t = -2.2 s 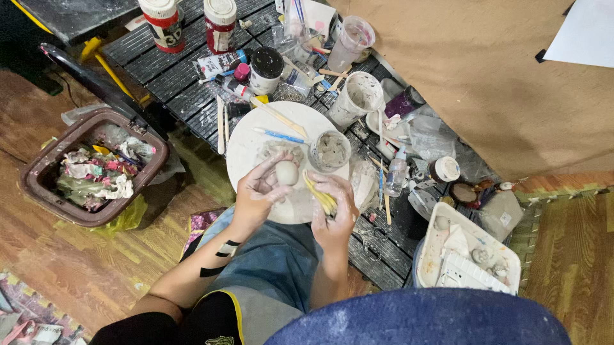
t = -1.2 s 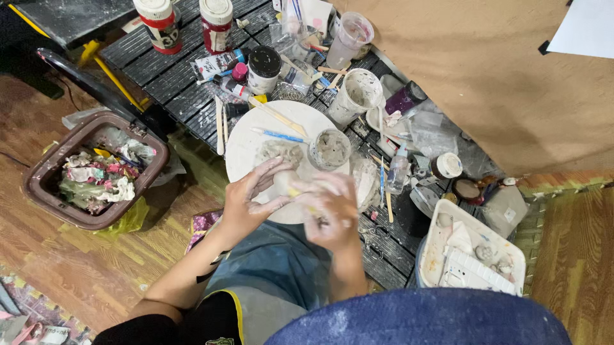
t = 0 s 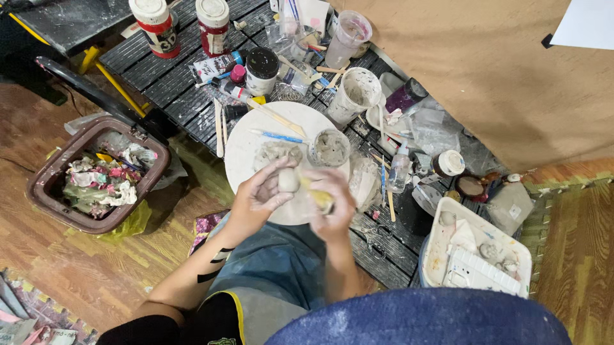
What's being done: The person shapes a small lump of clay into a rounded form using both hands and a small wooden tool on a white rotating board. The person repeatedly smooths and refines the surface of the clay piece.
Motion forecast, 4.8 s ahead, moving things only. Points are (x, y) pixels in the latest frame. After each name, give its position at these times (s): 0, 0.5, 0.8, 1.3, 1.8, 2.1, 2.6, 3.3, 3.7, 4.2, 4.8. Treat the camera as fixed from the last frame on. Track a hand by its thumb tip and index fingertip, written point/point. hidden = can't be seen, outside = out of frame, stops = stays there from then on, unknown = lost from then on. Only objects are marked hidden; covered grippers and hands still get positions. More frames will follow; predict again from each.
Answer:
small gray clay ball: (288, 180) (277, 173) (271, 175) (278, 178) (284, 180) (278, 180) (281, 184) (280, 188) (277, 189) (277, 189) (285, 191)
yellow sponge: (319, 196) (312, 192) (287, 197) (294, 196) (317, 202) (301, 198) (312, 202) (305, 208) (318, 209) (318, 202) (310, 205)
left hand: (291, 197)/(286, 157) (260, 166)/(287, 155) (266, 169)/(286, 158) (265, 168)/(295, 166) (271, 169)/(302, 172) (272, 178)/(297, 170) (286, 193)/(294, 170) (288, 203)/(293, 174) (290, 206)/(292, 172) (287, 208)/(291, 172) (292, 207)/(295, 169)
right hand: (310, 194)/(314, 186) (303, 187)/(308, 181) (279, 196)/(283, 190) (287, 191)/(295, 187) (310, 198)/(315, 192) (294, 197)/(301, 187) (302, 197)/(308, 192) (294, 203)/(297, 200) (307, 203)/(310, 197) (311, 199)/(310, 192) (302, 196)/(301, 192)

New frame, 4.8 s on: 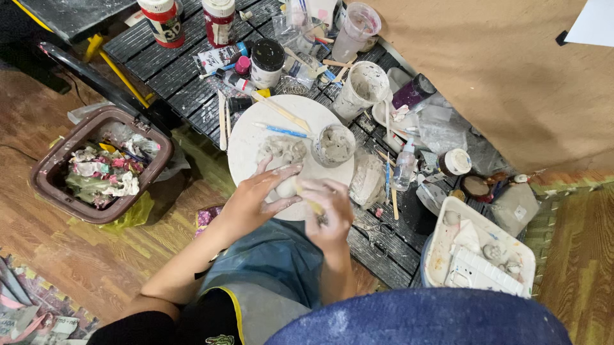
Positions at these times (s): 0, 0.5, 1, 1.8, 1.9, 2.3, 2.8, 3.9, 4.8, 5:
small gray clay ball: (287, 188) (288, 187) (291, 189) (287, 180) (286, 178) (287, 179) (285, 171) (286, 170) (286, 176) (288, 179)
yellow sponge: (313, 203) (332, 223) (343, 221) (288, 210) (281, 212) (317, 204) (322, 208) (308, 196) (308, 202) (325, 199)
left hand: (294, 205)/(298, 166) (293, 205)/(300, 168) (302, 206)/(295, 175) (282, 192)/(287, 169) (280, 188)/(287, 166) (294, 192)/(289, 165) (290, 185)/(287, 160) (270, 161)/(305, 163) (273, 170)/(298, 172) (293, 182)/(296, 167)
right hand: (305, 193)/(304, 190) (315, 209)/(313, 211) (330, 211)/(331, 214) (284, 197)/(282, 192) (279, 200)/(275, 196) (311, 199)/(319, 192) (313, 205)/(322, 195) (305, 194)/(309, 199) (310, 212)/(309, 214) (321, 201)/(326, 203)

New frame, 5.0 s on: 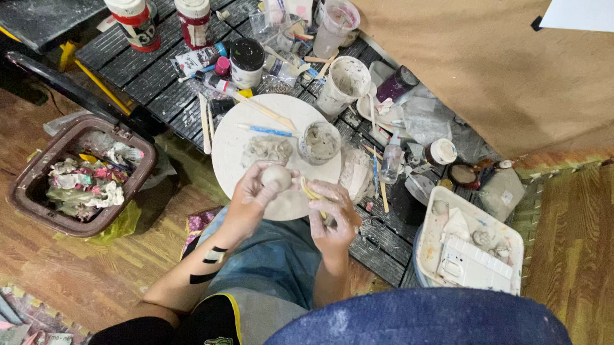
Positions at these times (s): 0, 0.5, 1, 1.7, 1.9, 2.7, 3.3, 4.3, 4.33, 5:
small gray clay ball: (275, 178) (272, 177) (269, 175) (280, 175) (282, 172) (285, 169) (258, 185) (246, 175) (246, 175) (272, 188)
yellow sponge: (314, 196) (288, 196) (288, 191) (290, 187) (289, 188) (284, 193) (318, 188) (312, 176) stops
left hand: (281, 182)/(283, 166) (276, 188)/(278, 163) (274, 184)/(267, 146) (285, 190)/(275, 150) (272, 184)/(277, 149) (278, 181)/(281, 145) (267, 198)/(258, 175) (251, 189)/(247, 161) (251, 189)/(246, 161) (272, 205)/(276, 175)
right hand: (309, 199)/(314, 201) (291, 201)/(296, 206) (296, 196)/(297, 201) (295, 192)/(290, 192) (285, 205)/(281, 202) (295, 196)/(297, 199) (326, 184)/(341, 170) (266, 199)/(270, 194) (268, 199)/(271, 194) (303, 200)/(315, 184)

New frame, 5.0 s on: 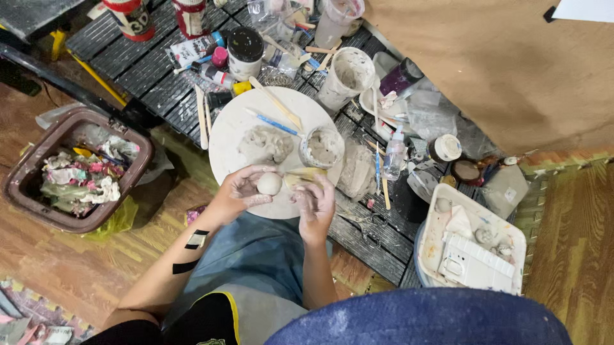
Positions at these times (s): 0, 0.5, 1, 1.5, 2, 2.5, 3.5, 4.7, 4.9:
small gray clay ball: (270, 183) (278, 179) (282, 175) (269, 166) (269, 166) (300, 183) (291, 163) (299, 170) (299, 170)
left hand: (269, 201)/(274, 170) (284, 196)/(278, 164) (287, 188)/(282, 163) (280, 176)/(263, 144) (280, 176)/(273, 154) (297, 197)/(301, 168) (294, 174)/(271, 135) (293, 181)/(289, 148) (294, 182)/(290, 149)
right hand: (301, 195)/(314, 179) (293, 193)/(295, 175) (297, 188)/(294, 166) (301, 182)/(305, 175) (300, 170)/(303, 164) (323, 162)/(320, 153) (310, 172)/(314, 167) (295, 177)/(304, 170) (295, 179)/(305, 171)

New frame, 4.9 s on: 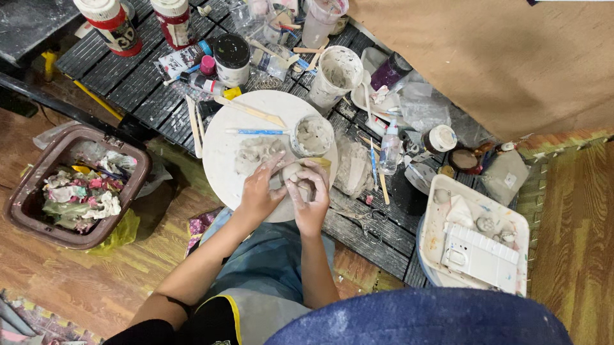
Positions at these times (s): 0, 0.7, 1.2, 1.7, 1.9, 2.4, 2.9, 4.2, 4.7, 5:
small gray clay ball: (293, 173) (291, 174) (289, 175) (271, 187) (267, 190) (267, 193) (267, 193) (272, 196) (263, 202) (268, 203)
left hand: (288, 185)/(282, 153) (289, 185)/(280, 155) (289, 185)/(280, 157) (273, 198)/(275, 180) (273, 215)/(274, 190) (272, 213)/(265, 173) (271, 218)/(258, 171) (276, 211)/(264, 175) (241, 167)/(281, 165) (241, 173)/(272, 147)
right hand: (289, 182)/(298, 174) (289, 183)/(296, 177) (285, 185)/(295, 172) (299, 181)/(306, 172) (297, 183)/(304, 172) (289, 193)/(287, 179) (276, 203)/(286, 180) (283, 201)/(285, 183) (276, 195)/(283, 175) (261, 214)/(269, 165)

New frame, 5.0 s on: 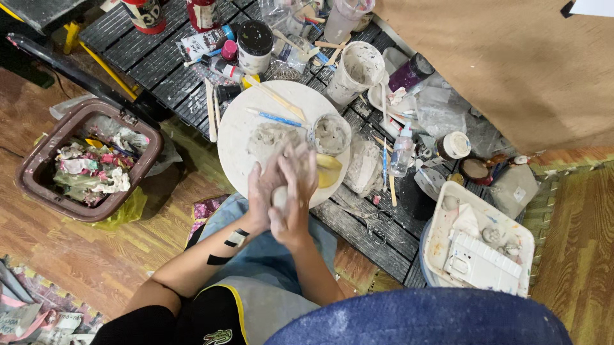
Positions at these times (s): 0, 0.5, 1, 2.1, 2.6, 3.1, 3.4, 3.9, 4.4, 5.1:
small gray clay ball: (280, 196) (283, 201) (286, 195) (278, 183) (282, 185) (278, 186) stops
left hand: (254, 165)/(287, 141) (252, 170)/(286, 148) (268, 167)/(303, 168) (260, 148)/(296, 142) (262, 150)/(301, 138) (268, 151)/(299, 145) (263, 150)/(301, 145) (258, 156)/(297, 153) (256, 156)/(293, 153) (239, 147)/(235, 126)
right hand: (274, 207)/(285, 158) (283, 220)/(283, 168) (270, 187)/(285, 152) (294, 189)/(315, 157) (274, 197)/(289, 168) (272, 203)/(289, 166) (276, 211)/(297, 164) (267, 174)/(269, 147) (273, 181)/(294, 149) (263, 200)/(276, 175)

